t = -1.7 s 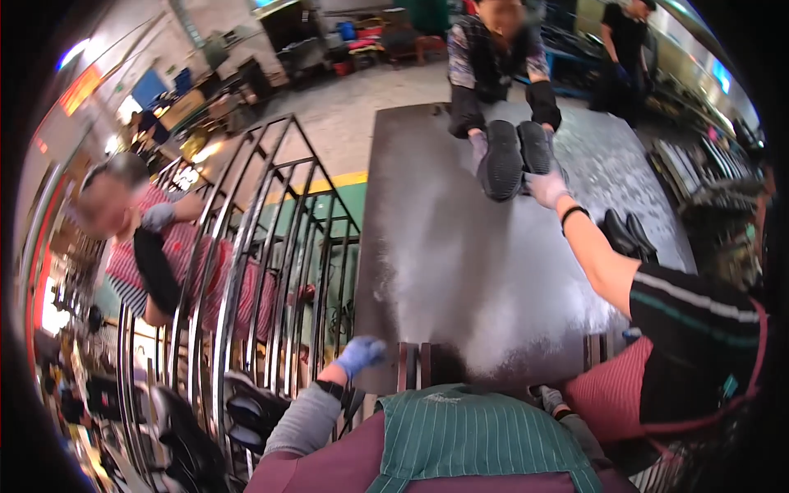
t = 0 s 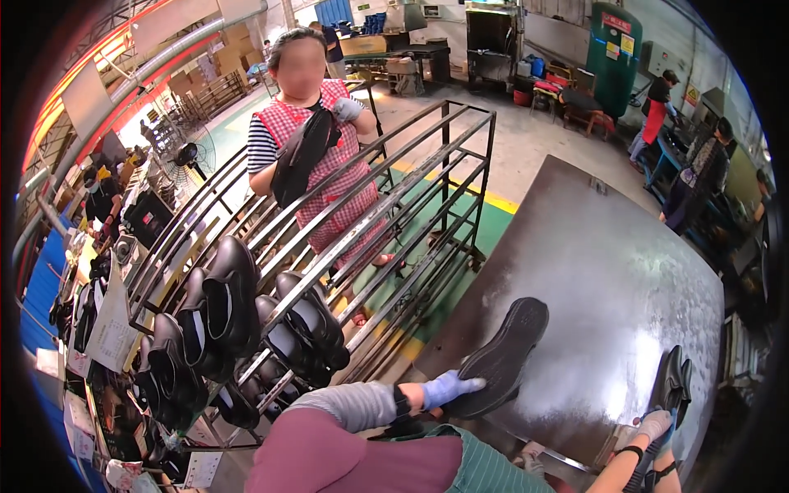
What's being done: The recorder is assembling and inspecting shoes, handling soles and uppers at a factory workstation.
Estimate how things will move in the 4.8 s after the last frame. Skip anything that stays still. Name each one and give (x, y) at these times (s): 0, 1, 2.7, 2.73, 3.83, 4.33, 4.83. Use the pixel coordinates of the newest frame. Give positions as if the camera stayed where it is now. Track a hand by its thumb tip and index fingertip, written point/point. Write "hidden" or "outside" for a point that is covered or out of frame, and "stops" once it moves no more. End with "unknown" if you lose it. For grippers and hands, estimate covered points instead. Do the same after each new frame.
black slip-on shoe: (499, 357) (485, 404) (590, 420) (589, 421) (528, 334) (351, 200) (343, 209)
black slip-on shoe: hidden hidden (559, 402) (559, 402) (479, 317) (305, 232) (285, 238)
silver metal shoe last: hidden hidden (631, 360) (638, 360) (675, 361) stops
left hand: (483, 381)/(480, 384) (528, 353)/(539, 356) (630, 353)/(622, 350) (635, 353)/(627, 351) (502, 359)/(491, 355) (335, 207)/(335, 208) (370, 232)/(345, 203)
right hand: (608, 416)/(598, 409) (519, 360)/(526, 351) (547, 470)/(570, 452) (544, 469)/(565, 453) (571, 441)/(579, 425) (586, 433)/(594, 417) (575, 437)/(583, 421)

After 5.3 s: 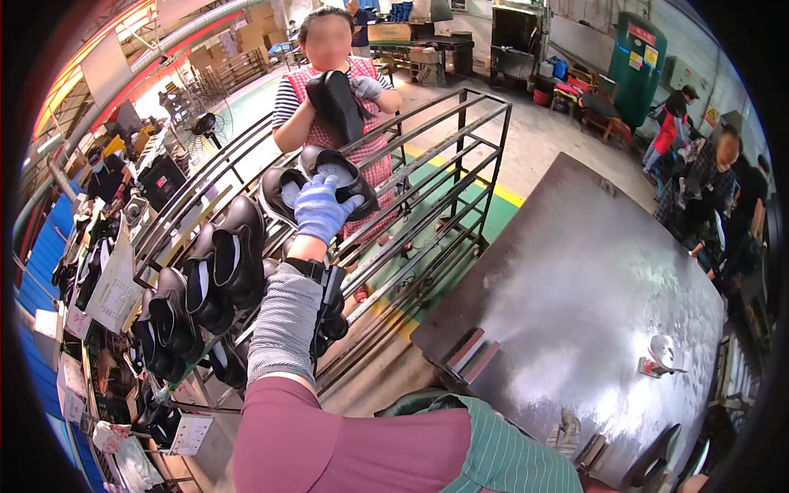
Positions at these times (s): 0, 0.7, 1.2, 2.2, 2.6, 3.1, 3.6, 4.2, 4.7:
black slip-on shoe: (286, 196) (309, 204) stops
black slip-on shoe: hidden (659, 234) (624, 270) (511, 315) (474, 361) (468, 368) (463, 395) (575, 417) (595, 393)
black slip-on shoe: hidden (679, 252) (679, 252) (583, 339) (581, 348) (581, 348) (581, 348) (581, 348) (568, 353)
silver metal shoe last: hidden hidden hidden hidden hidden hidden (514, 332) (475, 366) (544, 297)
left hand: (357, 201)/(332, 184) (476, 336)/(477, 328) (612, 276)/(603, 276) (481, 330)/(480, 336) (442, 396)/(448, 388) (520, 307)/(524, 312) (513, 373)/(527, 351) (440, 390)/(432, 360) (513, 303)/(513, 290)
right hand: (557, 428)/(565, 413) (548, 422)/(556, 417) (639, 344)/(635, 364) (569, 374)/(558, 378) (506, 402)/(512, 389) (504, 314)/(510, 305) (513, 361)/(510, 352) (546, 439)/(559, 433) (561, 381)/(565, 378)

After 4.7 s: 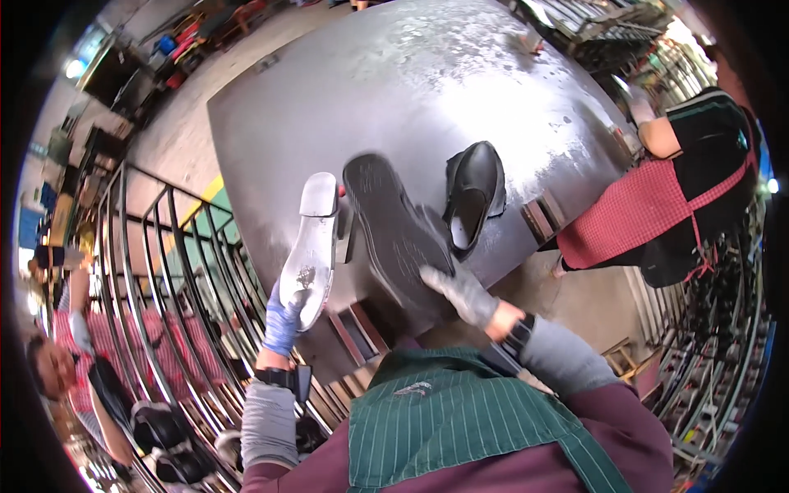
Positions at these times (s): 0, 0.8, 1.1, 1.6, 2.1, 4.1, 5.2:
black slip-on shoe: (473, 194) (473, 194) (473, 194) (473, 194) (473, 194) (486, 214) (123, 304)
black slip-on shoe: (397, 234) (403, 280) (322, 309) (353, 376) (364, 392) (435, 225) (114, 361)
silver metal shoe last: (311, 250) (460, 76) (460, 76) (460, 76) (460, 76) hidden hidden
left hand: (304, 294)/(295, 271) (328, 239)/(345, 236) (262, 237)/(270, 235) (306, 305)/(315, 291) (293, 316)/(315, 307) (458, 214)/(450, 215) (137, 321)/(138, 323)
right hand: (426, 274)/(427, 248) (456, 284)/(456, 278) (353, 343)/(355, 312) (345, 350)/(343, 325) (304, 343)/(297, 321) (490, 264)/(503, 249) (470, 242)/(465, 224)

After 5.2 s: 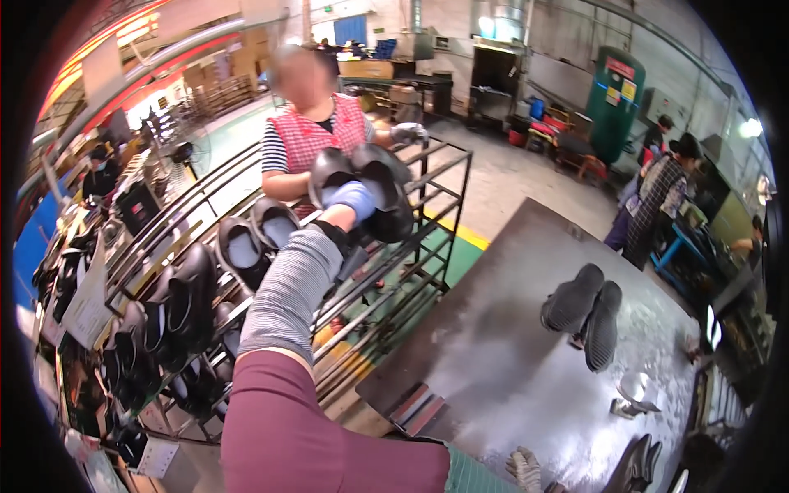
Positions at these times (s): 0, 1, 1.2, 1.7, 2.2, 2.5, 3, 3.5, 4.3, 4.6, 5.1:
black slip-on shoe: (383, 191) (356, 189) stops
black slip-on shoe: (335, 185) (320, 204) stops
black slip-on shoe: (572, 298) (571, 299) (557, 312) (445, 374) (416, 412) (414, 421) (377, 472) (515, 470) (546, 448) stops
black slip-on shoe: (602, 325) (599, 320) (592, 335) (537, 390) (538, 390) (538, 390) (538, 390) (538, 390) (504, 427) (499, 419) (444, 379)
silver metal shoe last: hidden hidden hidden hidden hidden hidden (430, 418) (406, 417) (575, 369) (633, 379) (633, 379)
left hand: (369, 206)/(364, 205) (562, 308)/(557, 314) (534, 325)/(536, 328) (425, 389)/(431, 390) (386, 441)/(389, 436) (455, 370)/(466, 369) (405, 462)/(425, 449) (379, 437)/(378, 412) (563, 356)/(566, 350) (546, 369)/(540, 388) (478, 319)/(473, 320)
right hand: (511, 457)/(521, 448) (601, 343)/(591, 345) (578, 358)/(573, 359) (537, 417)/(537, 418) (449, 429)/(465, 416) (450, 372)/(450, 364) (414, 455)/(415, 443) (481, 483)/(491, 486) (482, 463)/(497, 459) (491, 476)/(491, 482) (445, 423)/(442, 419)

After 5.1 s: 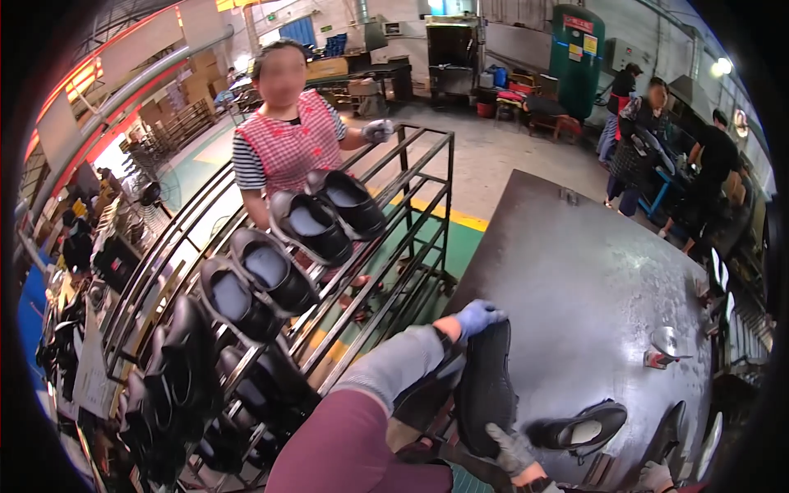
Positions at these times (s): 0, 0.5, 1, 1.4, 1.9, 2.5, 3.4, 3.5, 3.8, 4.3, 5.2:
black slip-on shoe: (579, 429) (579, 429) (579, 429) (579, 429) (579, 429) (579, 429) (525, 412) (507, 404) (347, 324) (336, 307) (336, 307)
black slip-on shoe: (486, 385) (454, 426) (456, 460) outside (600, 410) (571, 425) (493, 392) (471, 388) (312, 347) (309, 332) (309, 332)
silver metal shoe last: hidden hidden hidden (465, 458) (466, 409) (600, 369) (655, 371) stops
black slip-on shoe: hidden hidden (603, 258) (603, 258) (603, 258) (603, 258) (603, 258) (603, 258) (603, 258) (603, 258) (560, 309)
black slip-on shoe: hidden hidden (630, 281) (630, 281) (630, 281) (630, 281) (630, 281) (630, 281) (630, 281) (630, 281) (606, 336)
left hand: (509, 317)/(503, 318) (490, 374)/(494, 368) (493, 384)/(498, 393) outside/(456, 491) (437, 431)/(439, 423) (578, 366)/(568, 372) (489, 430)/(489, 411) (473, 426)/(470, 406) (335, 342)/(321, 335) (478, 306)/(470, 281) (531, 320)/(528, 325)
right hand: (494, 429)/(489, 423) (496, 400)/(495, 389) (478, 397)/(480, 391) outside (566, 414)/(576, 416) (512, 459)/(522, 464) (550, 474)/(569, 455) (551, 473)/(568, 453) (551, 441)/(564, 417) (562, 411)/(573, 403) (596, 371)/(583, 370)

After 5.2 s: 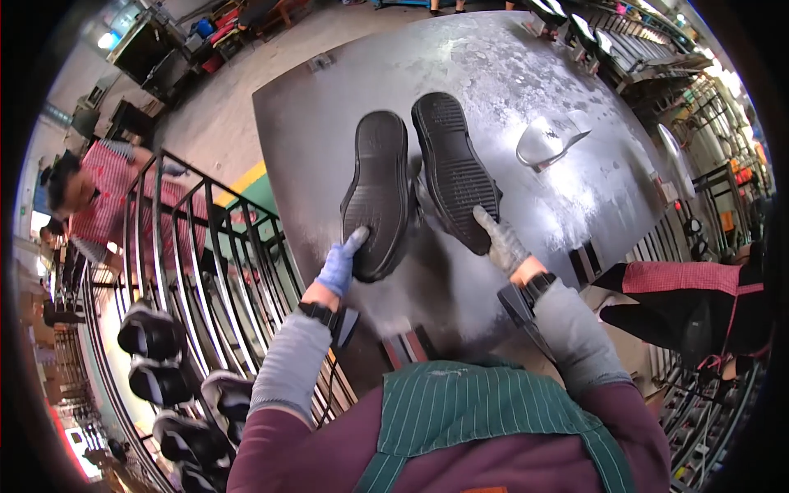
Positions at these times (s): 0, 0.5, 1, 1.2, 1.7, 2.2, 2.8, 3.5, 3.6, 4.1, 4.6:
black slip-on shoe: (377, 195) (403, 375) (416, 395) (417, 393) (486, 448) (530, 238) stops
black slip-on shoe: (455, 170) (475, 265) (477, 262) (477, 262) (477, 262) (477, 262) (478, 292) (435, 302) (408, 318) (411, 388) (410, 404)
silver metal shoe last: hidden hidden hidden hidden (429, 424) (401, 375) (463, 150) (514, 119) stops
left hand: (363, 232)/(370, 230) (407, 414)/(405, 396) (361, 320)/(377, 310) (357, 320)/(376, 315) (501, 484)/(489, 450) (407, 404)/(384, 386) (439, 166)/(429, 158) (374, 261)/(372, 254) (350, 252)/(347, 250) (408, 319)/(394, 308) (371, 313)/(389, 312)
right hand: (481, 207)/(468, 212) (494, 306)/(486, 310) (368, 336)/(359, 326) (367, 342)/(363, 329) (484, 447)/(474, 443) (511, 314)/(531, 274) (502, 336)/(509, 305) (493, 295)/(483, 288) (456, 330)/(449, 318) (447, 393)/(438, 373) (380, 346)/(371, 325)

